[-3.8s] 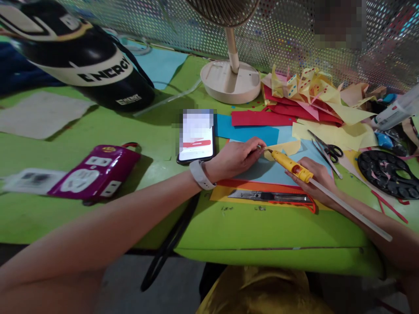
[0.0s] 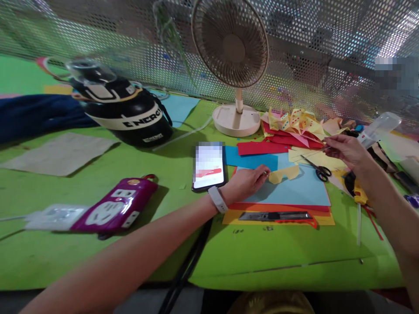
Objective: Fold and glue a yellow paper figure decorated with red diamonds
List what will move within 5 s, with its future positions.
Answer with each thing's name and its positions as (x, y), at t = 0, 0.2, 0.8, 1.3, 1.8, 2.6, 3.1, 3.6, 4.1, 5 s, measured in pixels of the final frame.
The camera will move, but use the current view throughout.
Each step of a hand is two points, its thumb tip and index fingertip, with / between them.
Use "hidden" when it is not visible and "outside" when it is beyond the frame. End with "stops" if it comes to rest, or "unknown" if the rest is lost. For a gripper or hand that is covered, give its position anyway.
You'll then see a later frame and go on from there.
folded yellow paper figure: (283, 174) (284, 174) (283, 175) (284, 175) (284, 174) (284, 174) (283, 173) (275, 176) (274, 178) (277, 175)
metal tweezers: (319, 145) (305, 148) (303, 136) (300, 139) (298, 140) (297, 140) (301, 143) (297, 170) (294, 180) (300, 166)
small red paper diamond: hidden hidden hidden hidden hidden hidden (282, 147) (267, 164) (266, 171) hidden
right hand: (322, 140)/(325, 141) (313, 137)/(316, 135) (292, 135)/(295, 143) (289, 135)/(290, 140) (287, 136)/(289, 142) (286, 136)/(289, 143) (292, 137)/(290, 144) (284, 167)/(278, 169) (281, 179)/(273, 181) (297, 155)/(293, 162)

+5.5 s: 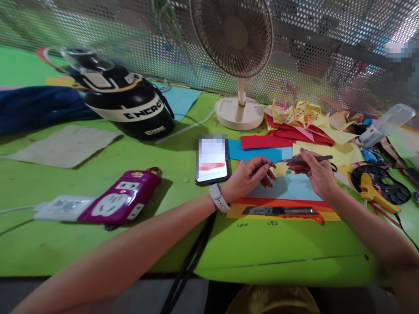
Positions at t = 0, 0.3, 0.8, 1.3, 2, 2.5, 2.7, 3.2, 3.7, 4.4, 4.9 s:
left hand: (274, 166)/(271, 170) (275, 166)/(272, 171) (275, 169)/(272, 173) (275, 170)/(271, 174) (275, 173)/(272, 176) (278, 170)/(277, 165) (277, 171)/(273, 171) (275, 171)/(272, 174) (275, 172)/(272, 174) (278, 174)/(272, 176) (278, 175)/(272, 176)

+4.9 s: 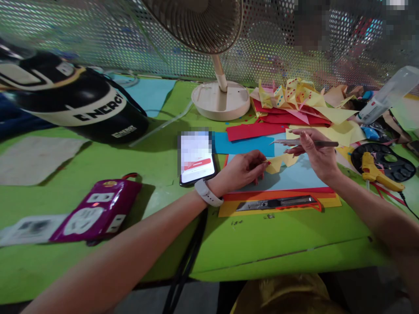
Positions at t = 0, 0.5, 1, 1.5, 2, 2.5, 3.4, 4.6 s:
folded yellow paper figure: (280, 162) (272, 165) (274, 163) (272, 158) (266, 161) (267, 159) (280, 164) (277, 158)
metal tweezers: (306, 143) (294, 162) (290, 162) (292, 156) (286, 164) (290, 159) (355, 114) (329, 176)
left hand: (271, 165)/(265, 167) (267, 166)/(263, 167) (268, 164)/(263, 164) (268, 152)/(261, 162) (267, 156)/(256, 163) (263, 152)/(257, 158) (258, 161)/(259, 160) (257, 161)/(261, 155)
right hand: (300, 134)/(290, 134) (281, 162)/(268, 156) (284, 165)/(269, 161) (279, 158)/(273, 152) (279, 167)/(267, 158) (283, 162)/(273, 155) (333, 111)/(332, 106) (322, 174)/(313, 169)

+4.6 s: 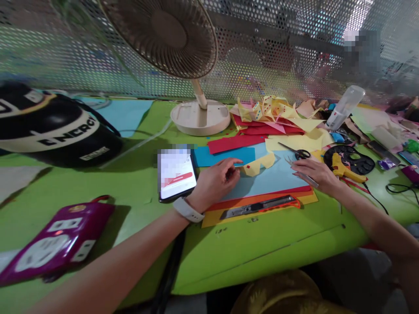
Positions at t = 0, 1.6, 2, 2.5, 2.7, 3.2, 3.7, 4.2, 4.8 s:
yellow hot glue gun: (342, 167) (340, 167) (340, 167) (340, 166) (345, 161) (314, 149) (279, 173) stops
metal tweezers: (303, 174) (294, 173) stops
small red paper diamond: (248, 167) (248, 164) (253, 164) (253, 159) (249, 158) (249, 160) stops
left hand: (239, 169)/(242, 164) (245, 171)/(243, 181) (246, 169)/(245, 172) (246, 163)/(243, 165) (244, 162)/(241, 164) (252, 168)/(246, 171) stops
right hand: (299, 175)/(291, 171) (348, 175)/(347, 169) (346, 176)/(344, 167) (341, 173)/(345, 166) (343, 171)/(349, 163) (304, 161)/(300, 161) (270, 185)/(278, 190) unknown

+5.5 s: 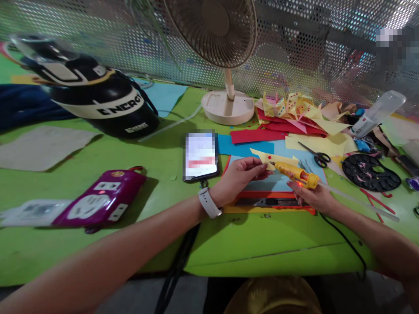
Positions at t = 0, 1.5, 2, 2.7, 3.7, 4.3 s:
yellow hot glue gun: (299, 174) (354, 170) (353, 168) hidden hidden hidden
folded yellow paper figure: (275, 160) (268, 155) (269, 155) (268, 155) (263, 148) (265, 149)
metal tweezers: (307, 166) (307, 166) (307, 166) (307, 157) (302, 162) (297, 140)
small red paper diamond: (269, 157) (264, 150) (263, 150) (264, 150) (256, 144) (258, 145)
left hand: (270, 166)/(266, 168) (267, 158)/(261, 159) (267, 157)/(261, 159) (266, 158)/(260, 163) (259, 151)/(255, 157) (260, 152)/(256, 159)
right hand: (287, 185)/(294, 195) (353, 178)/(356, 170) (330, 180)/(330, 175) (316, 163)/(309, 158) (309, 160)/(300, 157) (291, 134)/(289, 141)

